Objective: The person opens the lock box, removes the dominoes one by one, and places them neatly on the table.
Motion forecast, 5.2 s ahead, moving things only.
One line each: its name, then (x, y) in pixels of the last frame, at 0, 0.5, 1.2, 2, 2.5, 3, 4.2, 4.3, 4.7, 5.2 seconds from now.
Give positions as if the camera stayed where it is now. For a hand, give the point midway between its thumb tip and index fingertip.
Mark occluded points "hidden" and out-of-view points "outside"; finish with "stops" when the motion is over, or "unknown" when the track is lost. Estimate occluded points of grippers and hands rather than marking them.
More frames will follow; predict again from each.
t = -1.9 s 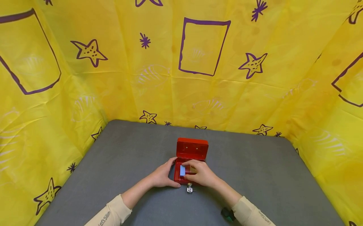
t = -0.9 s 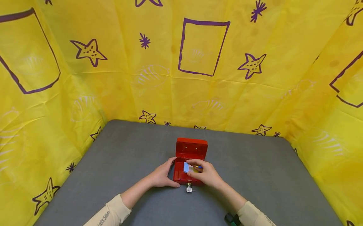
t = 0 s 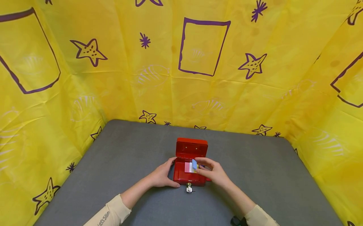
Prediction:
light blue domino: (195, 164) (201, 164) (209, 166) (215, 169) (215, 171) (215, 174) stops
right hand: (194, 166) (200, 166) (209, 167) (214, 170) (214, 173) (214, 176) stops

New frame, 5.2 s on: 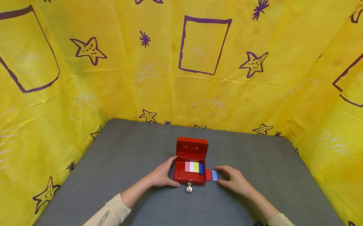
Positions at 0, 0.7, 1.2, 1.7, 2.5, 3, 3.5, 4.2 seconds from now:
right hand: (214, 177) (215, 174) (216, 172) (216, 171) (213, 170) (209, 169) (204, 168) (199, 168)

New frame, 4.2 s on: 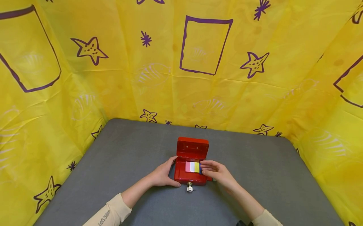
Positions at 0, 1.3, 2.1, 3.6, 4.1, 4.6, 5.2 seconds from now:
pink domino: (188, 166) (188, 166) (188, 166) (186, 169) (184, 169) (182, 170) (181, 171)
right hand: (200, 168) (189, 170) (185, 170) (180, 173) (178, 173) (175, 175) (174, 174)

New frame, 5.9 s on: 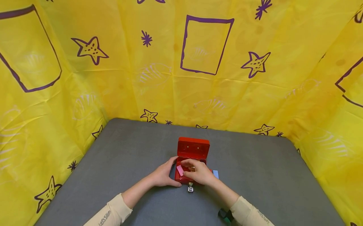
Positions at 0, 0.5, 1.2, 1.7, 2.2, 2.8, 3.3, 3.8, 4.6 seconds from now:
pink domino: (180, 170) (181, 170) (181, 170) (180, 170) (181, 170) (184, 170) (186, 170) (189, 171) (196, 172)
right hand: (180, 169) (178, 170) (177, 171) (176, 171) (177, 171) (181, 170) (183, 171) (187, 171) (194, 172)

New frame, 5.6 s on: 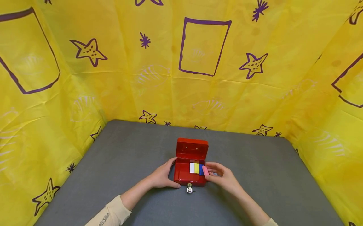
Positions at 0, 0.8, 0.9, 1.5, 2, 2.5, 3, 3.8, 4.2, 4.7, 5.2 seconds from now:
pink domino: (205, 171) (215, 174) (217, 174) (223, 175) stops
right hand: (204, 171) (214, 174) (215, 174) (221, 175) (221, 175) (221, 177) (220, 177) (219, 178) (220, 177) (220, 176) (221, 174)

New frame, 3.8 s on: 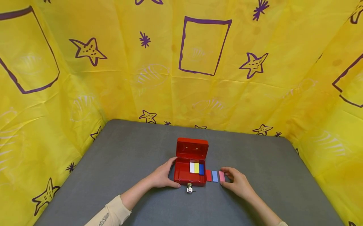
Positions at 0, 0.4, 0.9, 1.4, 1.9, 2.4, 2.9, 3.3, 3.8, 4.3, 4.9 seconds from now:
right hand: (219, 178) (220, 177) (220, 176) (221, 174) (220, 172) (216, 169) (210, 167) (205, 166) (199, 166) (195, 167) (192, 167)

